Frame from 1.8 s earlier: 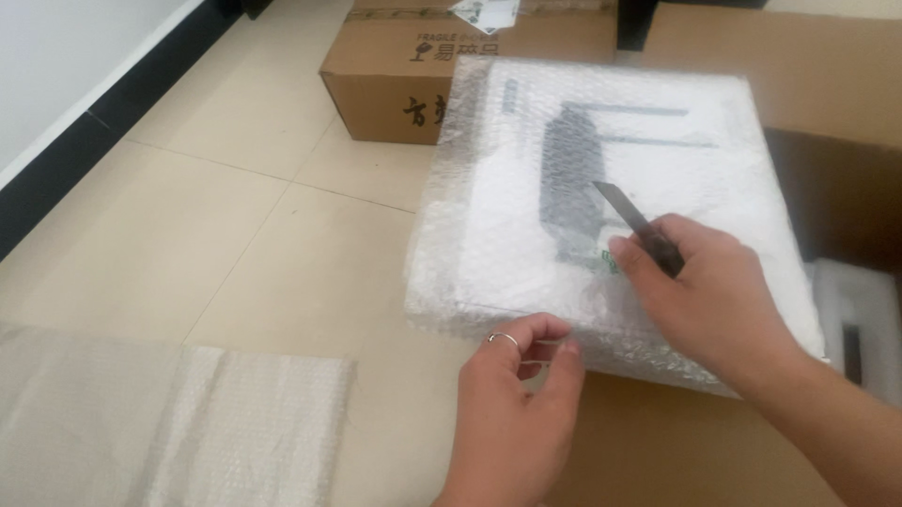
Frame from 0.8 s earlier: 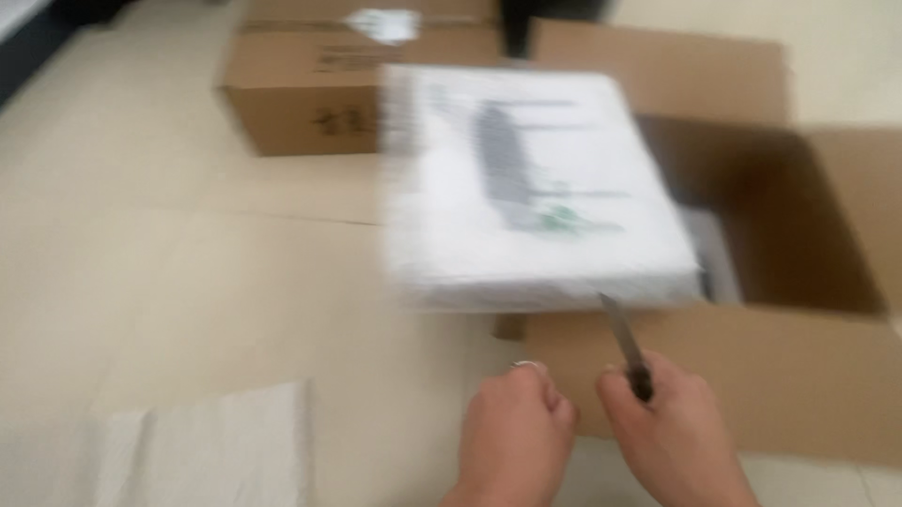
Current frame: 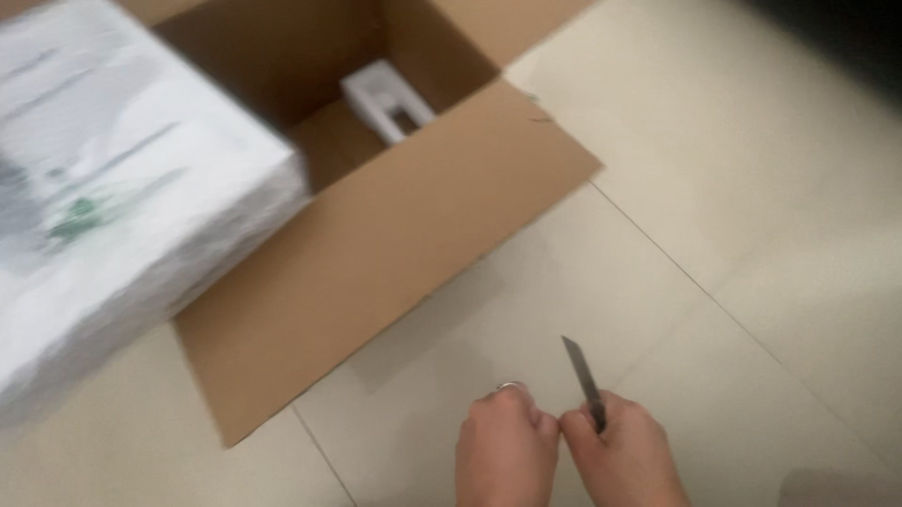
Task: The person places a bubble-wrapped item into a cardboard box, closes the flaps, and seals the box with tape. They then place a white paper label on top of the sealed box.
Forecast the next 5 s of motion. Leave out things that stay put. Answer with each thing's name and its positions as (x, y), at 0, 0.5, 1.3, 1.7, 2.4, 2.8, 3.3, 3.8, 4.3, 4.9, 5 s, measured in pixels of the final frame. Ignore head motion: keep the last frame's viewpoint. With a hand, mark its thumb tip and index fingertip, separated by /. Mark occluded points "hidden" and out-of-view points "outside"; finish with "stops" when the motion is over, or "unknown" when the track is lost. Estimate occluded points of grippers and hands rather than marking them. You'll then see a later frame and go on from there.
green printed tape roll: hidden (563, 482) (591, 439) (505, 414) outside hidden hidden hidden hidden hidden hidden
utility blade with taped handle: (585, 382) (584, 417) (618, 393) (541, 352) outside hidden hidden hidden hidden hidden hidden
left hand: (540, 417)/(528, 419) (536, 437)/(531, 446) (571, 426)/(565, 436) (479, 393)/(459, 416) outside unknown
right hand: (568, 408)/(584, 427) (572, 445)/(589, 458) (595, 429)/(613, 448) (519, 398)/(535, 409) outside unknown

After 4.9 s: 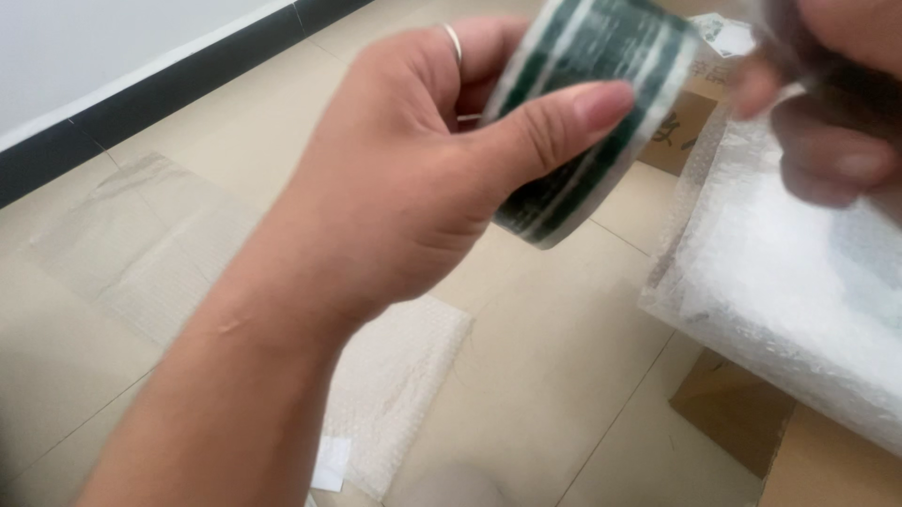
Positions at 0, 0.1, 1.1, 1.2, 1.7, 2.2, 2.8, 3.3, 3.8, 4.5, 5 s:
green printed tape roll: (589, 115) (614, 108) (635, 144) (632, 149) (598, 169) (567, 182) (524, 199) (542, 193) (549, 209) (554, 226) (539, 238)
utility blade with taped handle: (803, 49) (809, 32) (761, 68) (758, 71) (733, 92) (692, 130) (753, 79) (701, 110) (644, 134) (689, 137) (678, 193)
left hand: (608, 115)/(610, 93) (624, 106)/(617, 105) (679, 109)/(665, 137) (669, 113)/(659, 143) (673, 119)/(638, 150) (606, 153)/(610, 73) (547, 133)/(534, 135) (543, 109)/(539, 134) (544, 112)/(532, 155) (539, 122)/(537, 153) (527, 125)/(529, 153)
right hand: (804, 2)/(746, 54) (812, 4)/(765, 53) (764, 62)/(753, 109) (763, 63)/(752, 110) (762, 104)/(774, 149) (728, 120)/(733, 144) (742, 95)/(748, 118) (716, 83)/(692, 124) (652, 91)/(622, 139) (699, 118)/(689, 150) (668, 168)/(673, 202)

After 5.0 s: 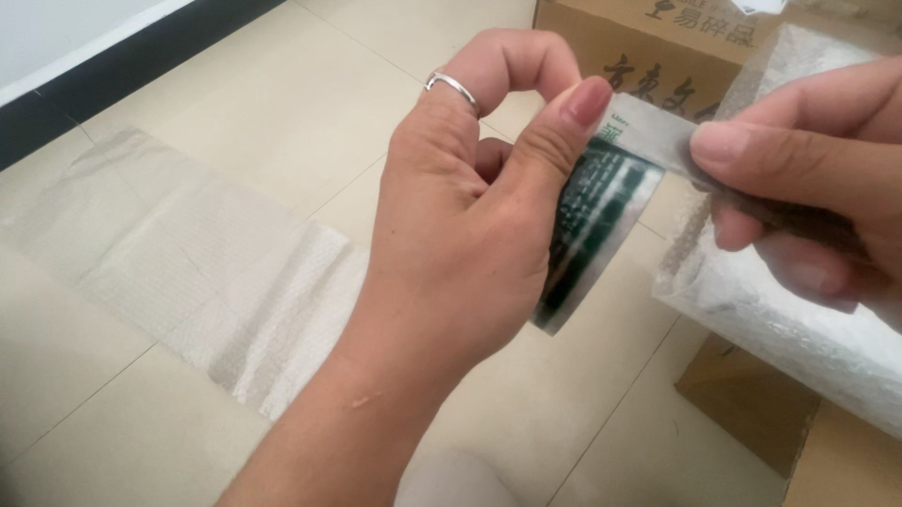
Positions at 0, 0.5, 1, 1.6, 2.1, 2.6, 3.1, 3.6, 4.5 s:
bubble-wrapped router box: (803, 303) (803, 303) (803, 303) hidden hidden hidden hidden hidden outside
green printed tape roll: (592, 218) (520, 264) (444, 293) (388, 274) (381, 292) (402, 285) (434, 319) (421, 321) (461, 316)
utility blade with taped handle: (719, 172) (611, 223) (470, 254) (413, 254) (412, 282) (428, 257) (407, 303) (382, 320) (491, 293)
left hand: (591, 85)/(587, 120) (535, 176)/(423, 78) (421, 243)/(363, 214) (383, 266)/(343, 249) (382, 293)/(353, 280) (390, 283)/(368, 280) (392, 336)/(393, 336) (392, 343)/(402, 350) (821, 253)/(770, 170)
right hand: (712, 144)/(711, 181) (612, 201)/(613, 234) (489, 270)/(517, 306) (409, 297)/(404, 296) (438, 336)/(437, 336) (461, 337)/(474, 334) (429, 355)/(424, 337) (421, 335)/(420, 333) (846, 261)/(848, 252)

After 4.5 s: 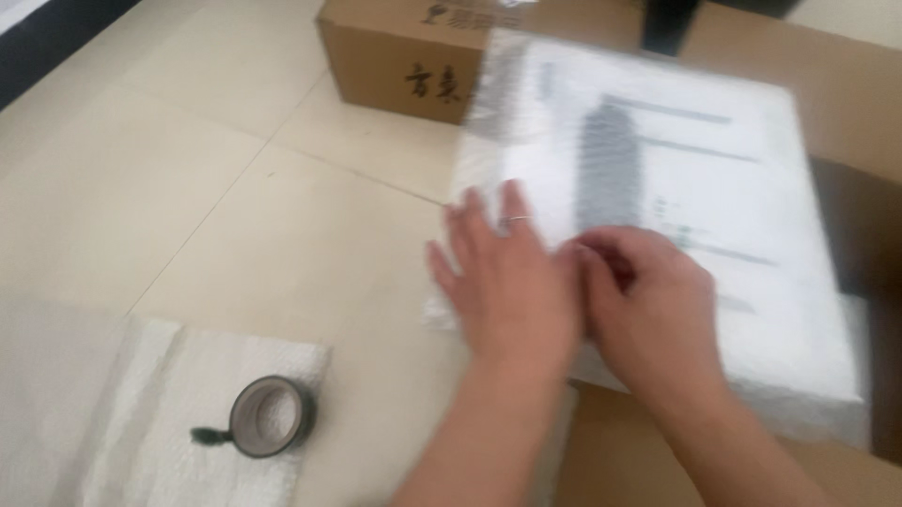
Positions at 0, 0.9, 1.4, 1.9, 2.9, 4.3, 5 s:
bubble-wrapped router box: (655, 225) (652, 227) (769, 240) (779, 266) (771, 279) (786, 275) (723, 306)
left hand: (567, 244)/(500, 173) (524, 194)/(475, 240) (638, 186)/(581, 225) (655, 216)/(602, 256) (653, 230)/(616, 275) (675, 191)/(640, 228) (629, 249)/(591, 250)
right hand: (581, 254)/(583, 241) (753, 271)/(788, 299) (878, 290)/outside (896, 337)/outside (871, 330)/(863, 364) outside (823, 371)/(828, 377)

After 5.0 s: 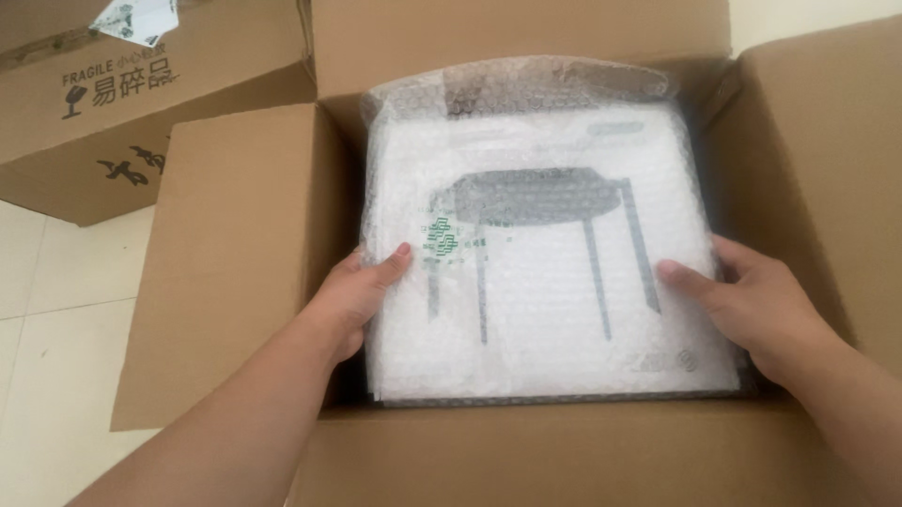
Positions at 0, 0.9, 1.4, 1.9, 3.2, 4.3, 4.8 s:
bubble-wrapped router box: (543, 246) (532, 269) (568, 252) (528, 286) (529, 304) (525, 293) (536, 302)
left hand: (411, 247)/(399, 251) (413, 302)/(376, 299) (508, 348)/(445, 259) (495, 421)/(471, 328) (374, 205)/(361, 229) (426, 237)/(374, 207) (527, 447)/(524, 332)
right hand: (663, 266)/(687, 253) (633, 301)/(689, 273) (515, 233)/(512, 190) (456, 220)/(444, 177) (595, 150)/(616, 148) (604, 182)/(629, 157) (647, 421)/(653, 426)

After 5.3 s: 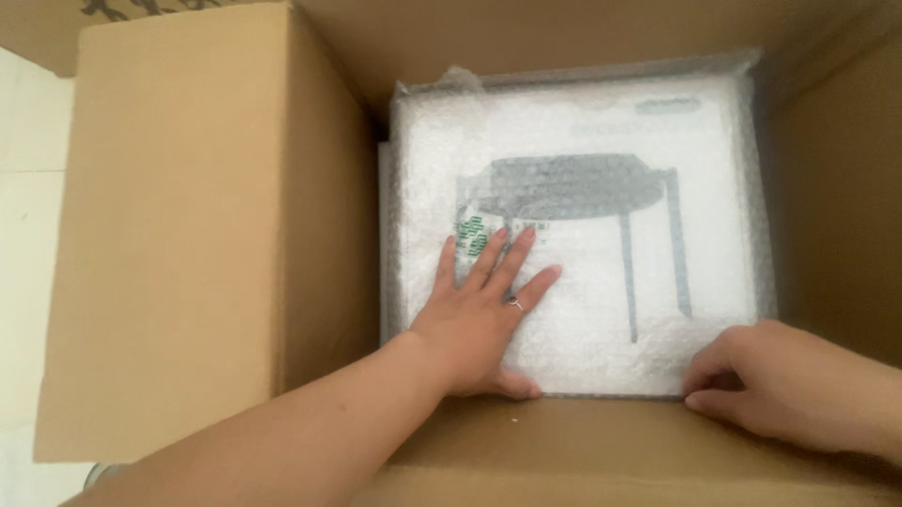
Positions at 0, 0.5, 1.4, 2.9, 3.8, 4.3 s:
bubble-wrapped router box: (578, 232) (568, 212) (580, 219) (555, 217) (545, 203) (557, 211)
left hand: (533, 402)/(551, 268) (482, 368)/(478, 235) (465, 352)/(495, 246) (426, 240)/(352, 203) (426, 258)/(390, 237) (448, 282)/(368, 189)
right hand: (696, 407)/(701, 410) (504, 244)/(487, 182) (446, 99)/(461, 54) (699, 261)/(773, 214) (654, 231)/(706, 236) (679, 247)/(749, 214)

